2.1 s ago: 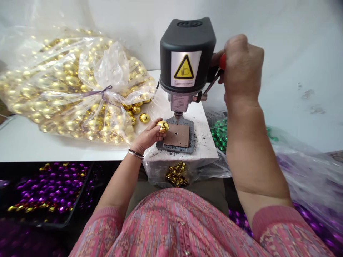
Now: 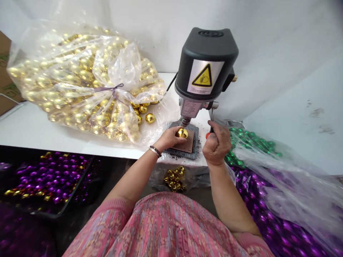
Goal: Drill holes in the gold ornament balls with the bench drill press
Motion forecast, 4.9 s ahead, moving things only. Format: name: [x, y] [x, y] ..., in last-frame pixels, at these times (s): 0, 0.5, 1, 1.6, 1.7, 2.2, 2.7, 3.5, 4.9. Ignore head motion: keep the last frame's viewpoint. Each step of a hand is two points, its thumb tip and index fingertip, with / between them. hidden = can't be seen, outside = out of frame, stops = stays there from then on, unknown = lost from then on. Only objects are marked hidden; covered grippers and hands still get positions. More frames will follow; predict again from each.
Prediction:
drill press lever with red knob: [210, 132] [242, 78] [242, 78] [239, 71] [239, 71] [237, 70] [227, 94] [214, 126] [239, 78]
gold ornament ball: [182, 134] [181, 149] hidden hidden hidden hidden hidden hidden hidden
gold ornament ball: [150, 119] [150, 119] [150, 116] [172, 132] [175, 132] [181, 133] [182, 134] [182, 133] hidden
left hand: [185, 140]/[185, 133] [183, 156]/[185, 141] [154, 117]/[151, 113] [176, 134]/[176, 131] [179, 134]/[178, 131] [182, 139]/[181, 129] [184, 141]/[183, 129] [184, 140]/[182, 128] [116, 116]/[116, 113]
right hand: [213, 135]/[206, 120] [261, 56]/[231, 69] [260, 55]/[240, 67] [254, 47]/[243, 68] [253, 47]/[242, 68] [257, 44]/[241, 69] unknown

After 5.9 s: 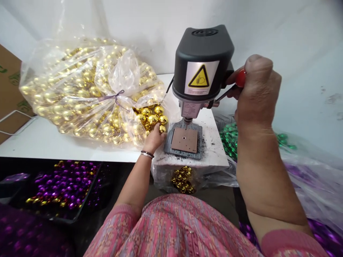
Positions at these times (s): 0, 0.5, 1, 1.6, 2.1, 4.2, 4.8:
drill press lever with red knob: [240, 80] [239, 79] [242, 78] [232, 104] [217, 119] [229, 104] [228, 104]
gold ornament ball: [162, 128] [172, 133] [181, 132] [185, 134] [186, 134] hidden hidden
gold ornament ball: hidden hidden [159, 136] [159, 136] [159, 136] [163, 134] [179, 134]
left hand: [165, 133]/[160, 123] [172, 130]/[170, 124] [184, 136]/[181, 127] [188, 141]/[184, 127] [188, 141]/[186, 128] [164, 135]/[162, 128] [178, 133]/[175, 125]
right hand: [255, 54]/[234, 79] [256, 52]/[236, 78] [289, 28]/[238, 76] [238, 89]/[227, 104] [219, 121]/[210, 122] [246, 83]/[222, 97] [243, 82]/[224, 101]

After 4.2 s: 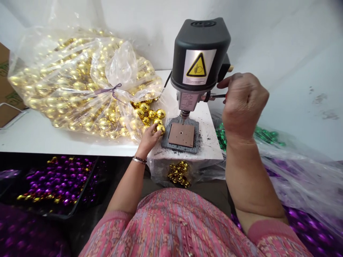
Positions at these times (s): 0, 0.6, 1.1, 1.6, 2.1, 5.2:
drill press lever with red knob: [224, 96] [224, 96] [225, 76] [224, 91] [218, 122] [232, 74]
gold ornament ball: [160, 128] [176, 128] [183, 129] [184, 129] [183, 129] hidden
left hand: [161, 130]/[160, 123] [175, 128]/[172, 121] [182, 130]/[180, 123] [185, 134]/[181, 123] stops
right hand: [240, 74]/[218, 90] [237, 74]/[220, 93] [245, 35]/[223, 64] [235, 74]/[219, 71] [215, 120]/[215, 98] [242, 55]/[220, 75]

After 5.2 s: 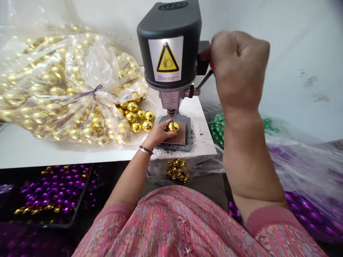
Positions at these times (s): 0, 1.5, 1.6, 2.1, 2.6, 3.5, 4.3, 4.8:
drill press lever with red knob: [212, 66] [213, 83] [212, 84] [211, 87] [209, 89] [213, 62] [202, 118] [209, 89]
gold ornament ball: [173, 127] [172, 138] [170, 141] hidden hidden hidden hidden hidden
gold ornament ball: [147, 126] [147, 126] [148, 126] [151, 125] [160, 128] [173, 127] stops
left hand: [176, 133]/[173, 120] [166, 133]/[166, 126] [153, 125]/[153, 120] [154, 130]/[150, 121] [163, 129]/[161, 120] [176, 133]/[173, 121] stops
right hand: [218, 43]/[199, 67] [225, 58]/[198, 62] [224, 61]/[197, 65] [222, 64]/[197, 72] [221, 64]/[196, 75] [217, 30]/[198, 53] [200, 119]/[199, 99] [218, 74]/[199, 72]

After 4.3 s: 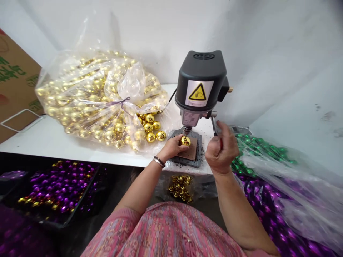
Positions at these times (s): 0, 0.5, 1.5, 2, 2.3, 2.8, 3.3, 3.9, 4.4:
drill press lever with red knob: [218, 137] [227, 114] [228, 113] [227, 113] [227, 114] [226, 118] [225, 120] [221, 139] [212, 141]
gold ornament ball: [161, 136] [161, 136] [167, 134] [181, 138] [184, 140] stops
left hand: [188, 147]/[187, 138] [187, 147]/[185, 137] [168, 137]/[165, 131] [184, 142]/[183, 137] [185, 146]/[183, 135] [185, 147]/[183, 136] [186, 148]/[186, 136] stops
right hand: [215, 138]/[216, 121] [236, 105]/[219, 100] [240, 97]/[218, 101] [240, 96]/[218, 102] [239, 98]/[218, 104] [237, 101]/[217, 108] [234, 105]/[216, 109] [217, 136]/[212, 122] [213, 141]/[206, 130]

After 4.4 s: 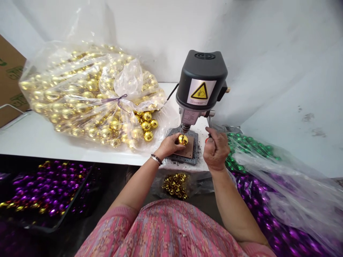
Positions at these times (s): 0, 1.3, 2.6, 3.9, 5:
drill press lever with red knob: [210, 138] [227, 114] [227, 87] [215, 129] [224, 120]
gold ornament ball: [148, 136] [167, 139] [184, 137] [184, 139] [177, 167]
left hand: [184, 147]/[184, 137] [168, 143]/[164, 131] [182, 143]/[182, 133] [185, 147]/[185, 137] [157, 132]/[157, 128]
right hand: [211, 139]/[205, 128] [238, 101]/[218, 104] [240, 66]/[219, 79] [217, 133]/[213, 116] [232, 107]/[215, 106]

